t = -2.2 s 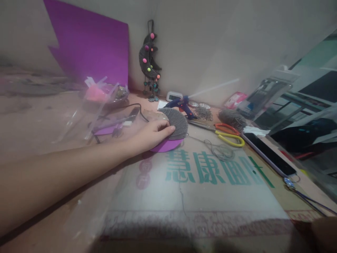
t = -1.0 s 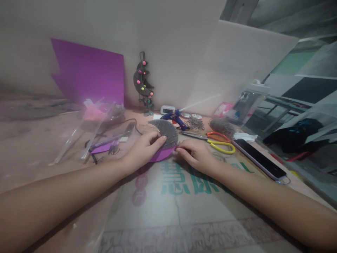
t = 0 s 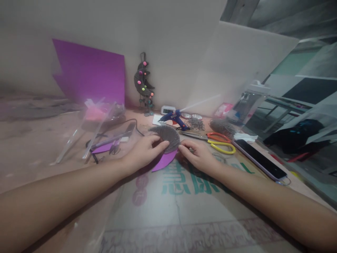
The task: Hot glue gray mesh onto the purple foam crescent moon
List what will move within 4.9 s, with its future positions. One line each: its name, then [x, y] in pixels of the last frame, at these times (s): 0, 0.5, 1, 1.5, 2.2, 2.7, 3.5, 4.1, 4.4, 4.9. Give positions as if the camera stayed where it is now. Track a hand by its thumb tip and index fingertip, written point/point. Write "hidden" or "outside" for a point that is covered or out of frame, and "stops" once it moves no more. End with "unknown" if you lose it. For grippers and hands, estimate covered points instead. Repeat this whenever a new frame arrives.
purple foam crescent moon partly wrapped in gray twine: [171, 144] [172, 142] [171, 142] [175, 144] [174, 148] [173, 145] [182, 129] [171, 145] [169, 140] [165, 132]
loose length of gray twine: [180, 145] [179, 147] [181, 144] [183, 142] [183, 142] [183, 143] [189, 145] [188, 140] [188, 137] [187, 133]
left hand: [170, 142]/[161, 151] [170, 141]/[163, 150] [168, 139]/[161, 150] [169, 141]/[167, 150] [171, 146]/[167, 152] [170, 142]/[164, 150] [169, 141]/[168, 142] [177, 157]/[176, 139] [169, 145]/[174, 139] [167, 137]/[168, 135]
right hand: [179, 147]/[182, 156] [176, 150]/[176, 157] [182, 142]/[186, 153] [183, 141]/[184, 147] [183, 141]/[184, 148] [181, 142]/[183, 149] [190, 138]/[191, 144] [180, 153]/[178, 152] [180, 154]/[174, 152] [187, 134]/[185, 132]

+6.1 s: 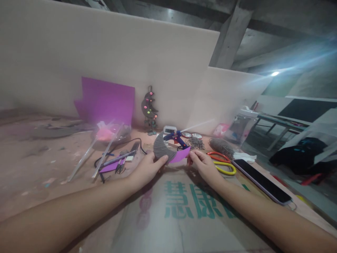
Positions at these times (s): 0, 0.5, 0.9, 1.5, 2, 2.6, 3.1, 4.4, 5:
blue hot glue gun: [175, 136] [175, 136] [175, 136] [180, 133] [205, 145] [234, 136] [200, 161] [194, 166] [194, 170]
loose length of gray twine: [187, 162] [205, 178] [205, 178] [205, 178] [205, 178] [205, 178] hidden hidden hidden
left hand: [168, 156]/[165, 165] [168, 156]/[169, 159] [169, 157]/[170, 159] [170, 157]/[169, 162] [166, 152]/[163, 161] [167, 154]/[163, 165] [166, 155]/[163, 162] [165, 153]/[162, 161] [167, 154]/[164, 158]
right hand: [190, 152]/[189, 162] [192, 149]/[190, 145] [180, 144]/[180, 137] [180, 141]/[182, 138] [197, 151]/[195, 148] [218, 139]/[214, 140] [195, 166]/[195, 170] [191, 173]/[193, 172] [190, 176]/[193, 174]

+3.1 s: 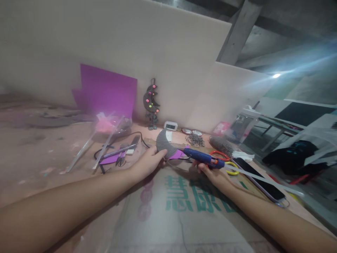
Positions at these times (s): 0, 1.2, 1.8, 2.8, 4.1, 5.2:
blue hot glue gun: [203, 157] [197, 162] [196, 166] [196, 165] [197, 162] [199, 159]
right hand: [197, 162]/[195, 166] [192, 169]/[194, 167] [191, 171]/[194, 170] [191, 169]/[193, 167] [193, 166]/[196, 166] [194, 163]/[200, 166]

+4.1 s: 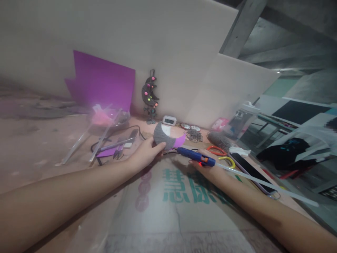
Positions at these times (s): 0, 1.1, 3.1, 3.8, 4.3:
blue hot glue gun: [195, 156] [197, 153] [198, 150] [200, 148] [200, 151]
right hand: [190, 159]/[193, 160] [192, 157]/[197, 160] [194, 153]/[195, 153] stops

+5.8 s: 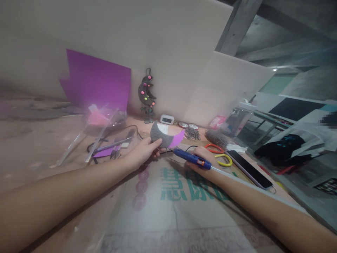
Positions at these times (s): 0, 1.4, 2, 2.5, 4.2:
blue hot glue gun: [192, 158] [192, 158] [192, 157] [194, 154] [195, 148]
right hand: [186, 163]/[190, 160] [186, 163]/[191, 161] [186, 161]/[191, 160] [187, 156]/[193, 158] [191, 150]/[193, 152]

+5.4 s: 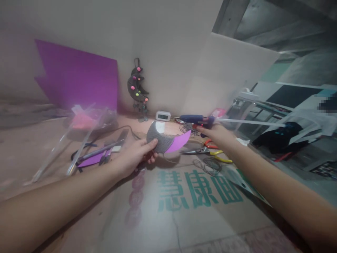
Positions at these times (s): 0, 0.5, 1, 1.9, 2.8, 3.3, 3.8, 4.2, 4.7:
purple foam crescent moon partly wrapped in gray twine: [165, 143] [166, 147] [159, 138] [163, 147] [170, 159] [171, 156] [168, 147] stops
blue hot glue gun: [197, 120] [172, 122] stops
loose length of gray twine: [207, 165] [207, 165] [174, 153] [188, 140] [184, 148] [188, 135] [180, 146] stops
left hand: [159, 140]/[156, 151] [163, 144]/[160, 151] [160, 143]/[157, 148] [163, 153]/[166, 144] [167, 165]/[170, 160] [168, 162]/[171, 155] [163, 148]/[159, 129] [167, 164]/[170, 148] [165, 158]/[167, 152]
right hand: [194, 127]/[194, 126] [171, 127]/[174, 129] [176, 158]/[173, 149] [189, 140]/[186, 144] [187, 142]/[186, 144] [190, 136]/[188, 133] [181, 150]/[179, 144] [181, 148]/[180, 143] [180, 150]/[178, 146]

